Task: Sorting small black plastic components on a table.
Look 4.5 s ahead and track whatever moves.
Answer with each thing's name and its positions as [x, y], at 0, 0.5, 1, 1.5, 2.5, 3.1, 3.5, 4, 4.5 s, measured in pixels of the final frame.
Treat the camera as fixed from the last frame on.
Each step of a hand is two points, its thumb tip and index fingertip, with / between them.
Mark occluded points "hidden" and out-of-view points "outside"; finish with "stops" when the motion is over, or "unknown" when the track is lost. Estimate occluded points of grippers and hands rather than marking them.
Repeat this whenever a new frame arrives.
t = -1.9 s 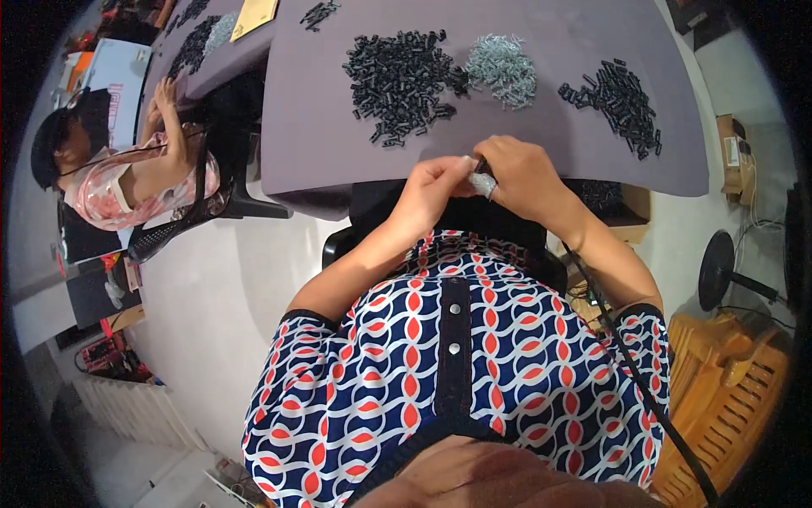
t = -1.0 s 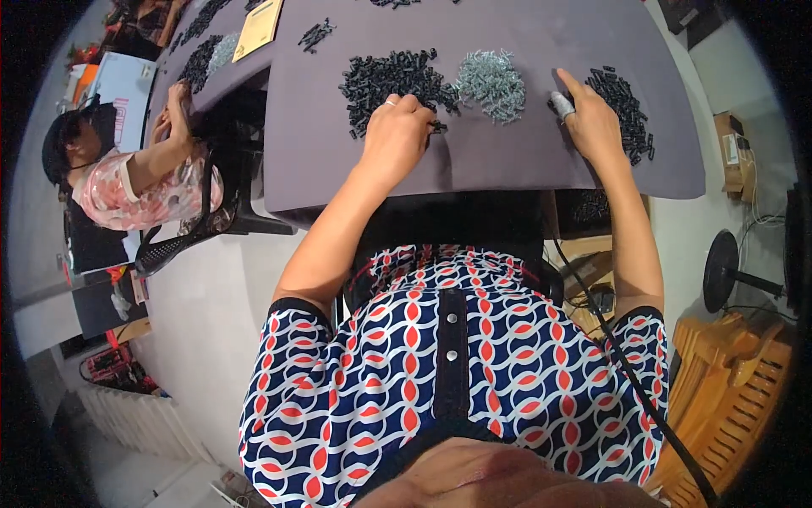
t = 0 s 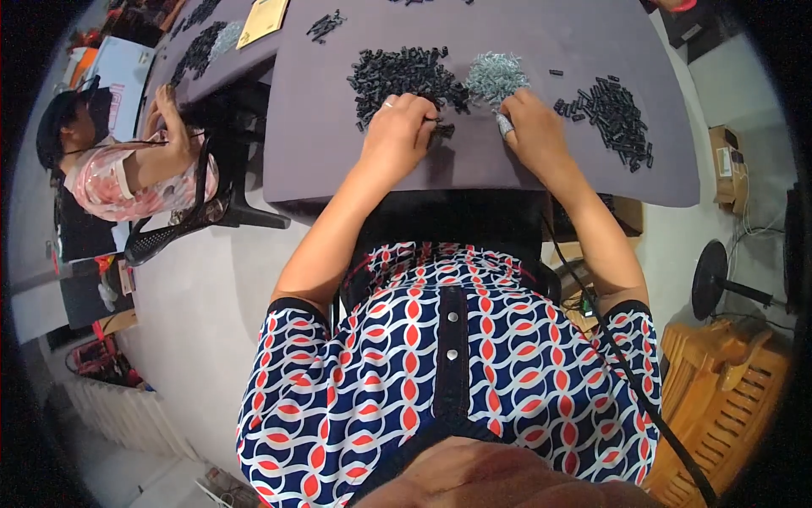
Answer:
small black plastic sleeve: hidden hidden hidden hidden hidden hidden hidden [418, 162] [453, 161]
left hand: [430, 124]/[430, 116] [454, 148]/[457, 139] [435, 134]/[435, 124] [441, 133]/[443, 124] [450, 135]/[456, 123] [361, 149]/[354, 137] [376, 152]/[371, 140] [411, 165]/[421, 152] [444, 161]/[454, 157]
right hand: [509, 125]/[508, 113] [472, 148]/[465, 137] [493, 143]/[489, 134] [499, 145]/[493, 133] [499, 146]/[495, 133] [500, 144]/[497, 133] [500, 142]/[498, 133] [501, 144]/[498, 132] [468, 165]/[463, 154]

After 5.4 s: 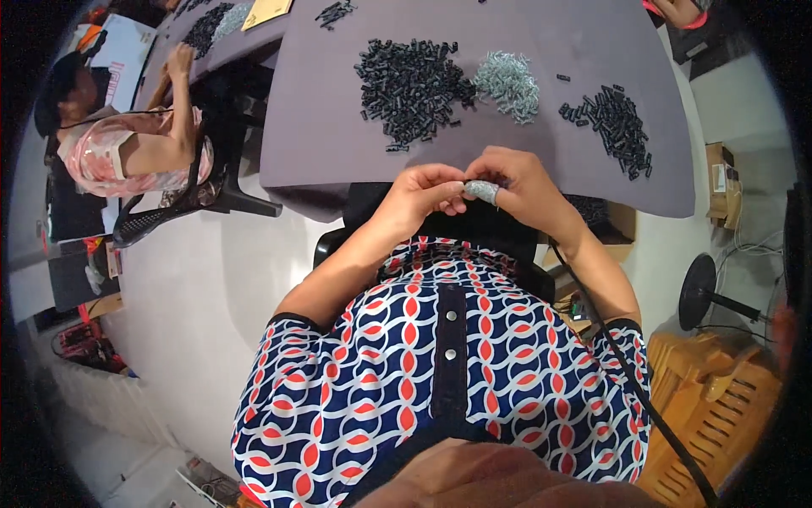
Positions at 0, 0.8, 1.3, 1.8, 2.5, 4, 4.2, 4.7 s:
small black plastic sleeve: [463, 188] [443, 160] [420, 152] [418, 154] [451, 159] [470, 144] [470, 150] [479, 162]
left hand: [456, 184]/[465, 178] [434, 157]/[443, 160] [410, 149]/[420, 151] [410, 152]/[419, 154] [443, 161]/[450, 159] [460, 148]/[466, 146] [460, 152]/[466, 151] [474, 160]/[481, 162]
right hand: [476, 188]/[471, 177] [472, 146]/[464, 128] [475, 145]/[464, 133] [457, 151]/[448, 139] [467, 161]/[461, 153] [478, 159]/[474, 133] [477, 163]/[479, 149] [478, 175]/[485, 160]

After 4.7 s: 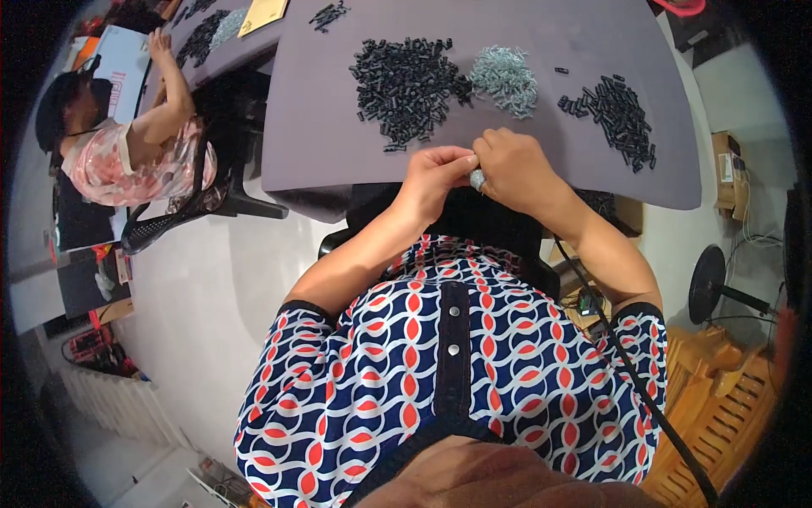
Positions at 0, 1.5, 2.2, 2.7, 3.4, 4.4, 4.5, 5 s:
small black plastic sleeve: hidden [386, 147] [386, 155] [387, 152] [401, 151] [440, 167] [443, 172] [422, 168]
left hand: [472, 157]/[480, 159] [383, 154]/[376, 148] [383, 161]/[378, 153] [385, 158]/[385, 150] [396, 157]/[397, 149] [433, 172]/[438, 163] [436, 175]/[443, 165] [437, 197]/[448, 201]
right hand: [478, 172]/[484, 157] [502, 116]/[489, 97] [504, 118]/[495, 104] [492, 119]/[481, 104] [500, 122]/[492, 110] [457, 171]/[454, 158] [458, 176]/[455, 164] [444, 200]/[447, 190]

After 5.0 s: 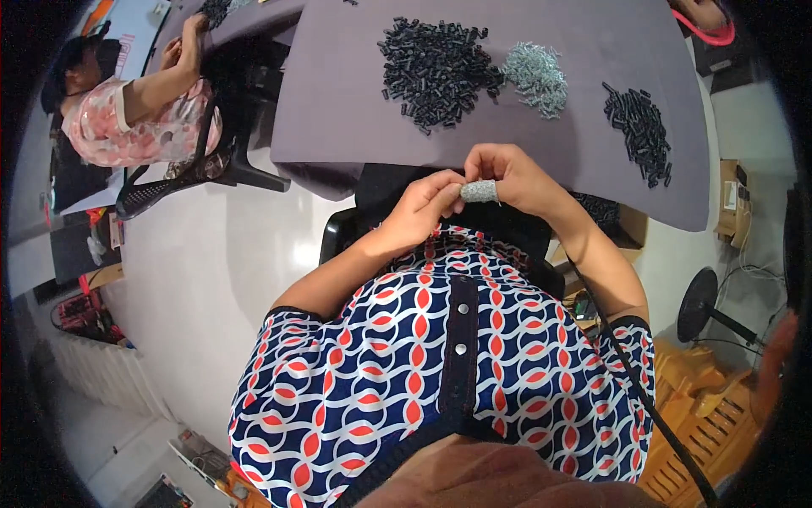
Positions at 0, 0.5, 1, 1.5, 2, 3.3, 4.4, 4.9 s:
small black plastic sleeve: [443, 154] [422, 147] [453, 150] [467, 150] [470, 146] [480, 167] hidden hidden
left hand: [456, 186]/[466, 191] [413, 141]/[429, 153] [444, 146]/[456, 153] [461, 152]/[461, 152] [462, 147]/[471, 158] [473, 161]/[485, 165] [418, 137]/[419, 131] [473, 131]/[481, 112]
right hand: [465, 190]/[468, 180] [469, 129]/[453, 115] [472, 154]/[464, 143] [484, 157]/[479, 146] [488, 158]/[477, 125] [478, 177]/[485, 162] [523, 115]/[513, 91] [542, 132]/[528, 101]

